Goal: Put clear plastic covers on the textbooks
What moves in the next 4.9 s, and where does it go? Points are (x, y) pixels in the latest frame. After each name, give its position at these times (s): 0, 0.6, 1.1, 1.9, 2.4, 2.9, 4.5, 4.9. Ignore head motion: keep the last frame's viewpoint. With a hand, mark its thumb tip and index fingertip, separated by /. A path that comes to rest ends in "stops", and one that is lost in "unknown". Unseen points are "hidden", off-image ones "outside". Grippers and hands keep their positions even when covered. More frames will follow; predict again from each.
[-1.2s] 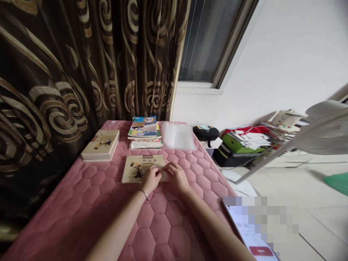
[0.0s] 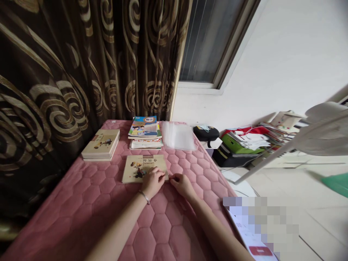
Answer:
left hand: (163, 176)/(167, 176) (163, 175)/(167, 177) (163, 178)/(167, 178) (163, 178)/(166, 178) (165, 178)/(167, 176) (167, 179)/(166, 175) (150, 176)/(153, 173) (125, 177)/(122, 171)
right hand: (172, 180)/(169, 181) (173, 183)/(166, 179) (175, 184)/(173, 187) (171, 184)/(168, 183) (175, 182)/(170, 180) (172, 180)/(167, 179) (158, 174)/(164, 167) unknown

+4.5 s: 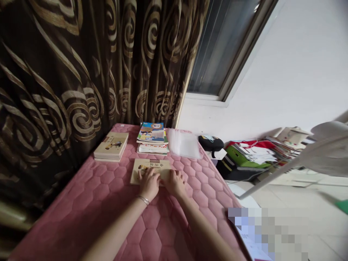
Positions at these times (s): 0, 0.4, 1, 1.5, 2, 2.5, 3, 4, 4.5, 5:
beige illustrated book in clear cover: (152, 171) (153, 172) (152, 172) (153, 171) (154, 171) (160, 177) (165, 169) (160, 161) (161, 165) (163, 163)
left hand: (157, 179)/(161, 176) (134, 178)/(131, 172) (136, 180)/(140, 173) (140, 191)/(144, 177) (141, 181)/(147, 175) (163, 194)/(163, 185) (152, 170)/(150, 168) unknown

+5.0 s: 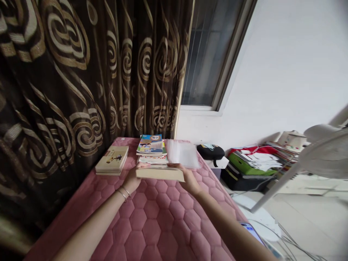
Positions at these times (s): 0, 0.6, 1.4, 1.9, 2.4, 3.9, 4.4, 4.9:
beige illustrated book in clear cover: (160, 173) (151, 186) (114, 155) (114, 157) (113, 159) (116, 154) stops
clear plastic book cover: hidden hidden hidden hidden hidden hidden (183, 153) (182, 176)
left hand: (145, 171)/(149, 166) (141, 178)/(140, 182) (105, 155)/(105, 153) (105, 159)/(106, 156) (105, 159)/(106, 157) (150, 191)/(152, 186) (149, 191)/(152, 187) (146, 188)/(149, 184)
right hand: (175, 172)/(169, 167) (161, 182)/(161, 188) unknown

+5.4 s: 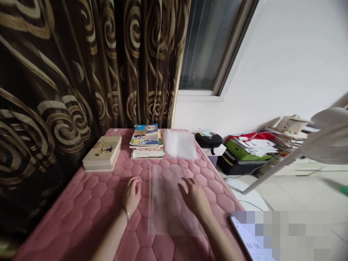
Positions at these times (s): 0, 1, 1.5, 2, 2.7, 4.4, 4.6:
clear plastic book cover: (171, 199) (168, 201) (158, 199) (147, 203) (151, 210) (147, 200) (147, 200)
left hand: (138, 184)/(141, 181) (164, 186)/(162, 186) (139, 189)/(135, 187) (112, 196)/(110, 194) (164, 218)/(167, 196) (139, 208)/(140, 191) (139, 208)/(140, 191)
right hand: (180, 187)/(180, 181) (178, 181)/(168, 187) (183, 183)/(186, 180) (188, 185)/(188, 182) (186, 186)/(183, 181) unknown

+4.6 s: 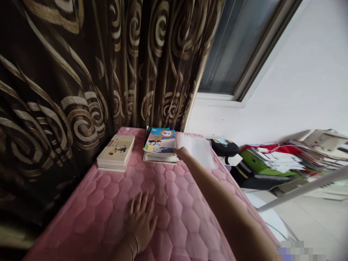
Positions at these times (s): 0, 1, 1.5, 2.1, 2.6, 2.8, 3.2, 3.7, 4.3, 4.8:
blue math textbook: (160, 141) (164, 149) (194, 196) (192, 207) (194, 209) (195, 211) stops
left hand: (152, 216)/(154, 197) (152, 215)/(154, 197) (149, 207)/(151, 190) (171, 235)/(170, 207) (171, 250)/(174, 214) (171, 251)/(174, 219) (171, 250)/(175, 222) (171, 253)/(173, 219) (170, 250)/(172, 217) (170, 248)/(172, 217)
right hand: (171, 150)/(174, 151) (172, 153)/(173, 155) (213, 204)/(203, 205) (208, 205)/(206, 209) (209, 206)/(206, 210) (209, 207)/(211, 214) stops

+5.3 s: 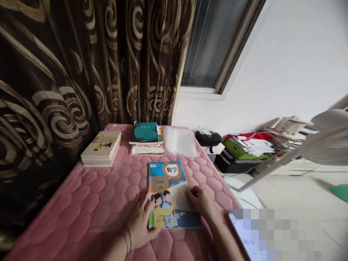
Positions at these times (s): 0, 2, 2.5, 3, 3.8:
blue math textbook: (171, 194) hidden hidden (154, 217) (154, 213)
left hand: (154, 229)/(156, 201) (145, 148)/(147, 150) (144, 152)/(147, 150) (143, 260)/(153, 213) (136, 257)/(150, 219)

